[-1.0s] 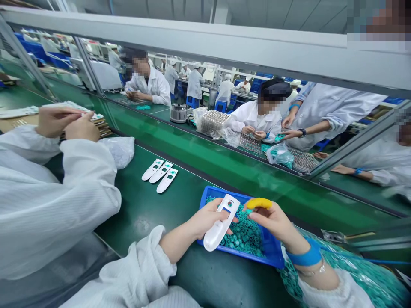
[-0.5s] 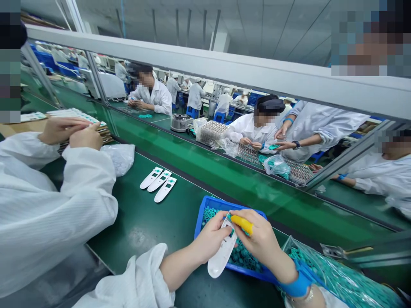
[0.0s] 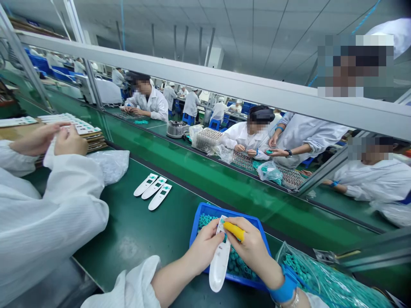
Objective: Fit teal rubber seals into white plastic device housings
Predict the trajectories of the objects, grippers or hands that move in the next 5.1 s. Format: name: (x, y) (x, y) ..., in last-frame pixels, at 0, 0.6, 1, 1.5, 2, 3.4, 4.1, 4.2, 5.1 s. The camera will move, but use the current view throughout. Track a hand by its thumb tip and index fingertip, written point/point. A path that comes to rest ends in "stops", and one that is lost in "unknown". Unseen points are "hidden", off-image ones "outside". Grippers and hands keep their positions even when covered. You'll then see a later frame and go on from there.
white plastic device housing: (220, 255) (219, 255) (217, 253) (218, 253) (227, 242) (225, 244) (222, 251) (222, 250) (225, 241)
small teal rubber seal: (225, 222) (225, 225) (223, 227) (226, 231) (227, 234) (227, 235) stops
left hand: (229, 234)/(231, 222) (231, 231)/(231, 225) (228, 228)/(230, 225) (226, 229)/(230, 228) (225, 235)/(232, 229) (224, 235)/(232, 230) (223, 232)/(230, 227) (223, 233)/(230, 228) (224, 239)/(231, 234)
right hand: (228, 229)/(223, 223) (230, 229)/(229, 223) (230, 227)/(231, 217) (227, 233)/(220, 222) (231, 235)/(225, 218) (231, 235)/(225, 225) (227, 237)/(222, 227) (228, 236)/(223, 230) (228, 238)/(223, 237)

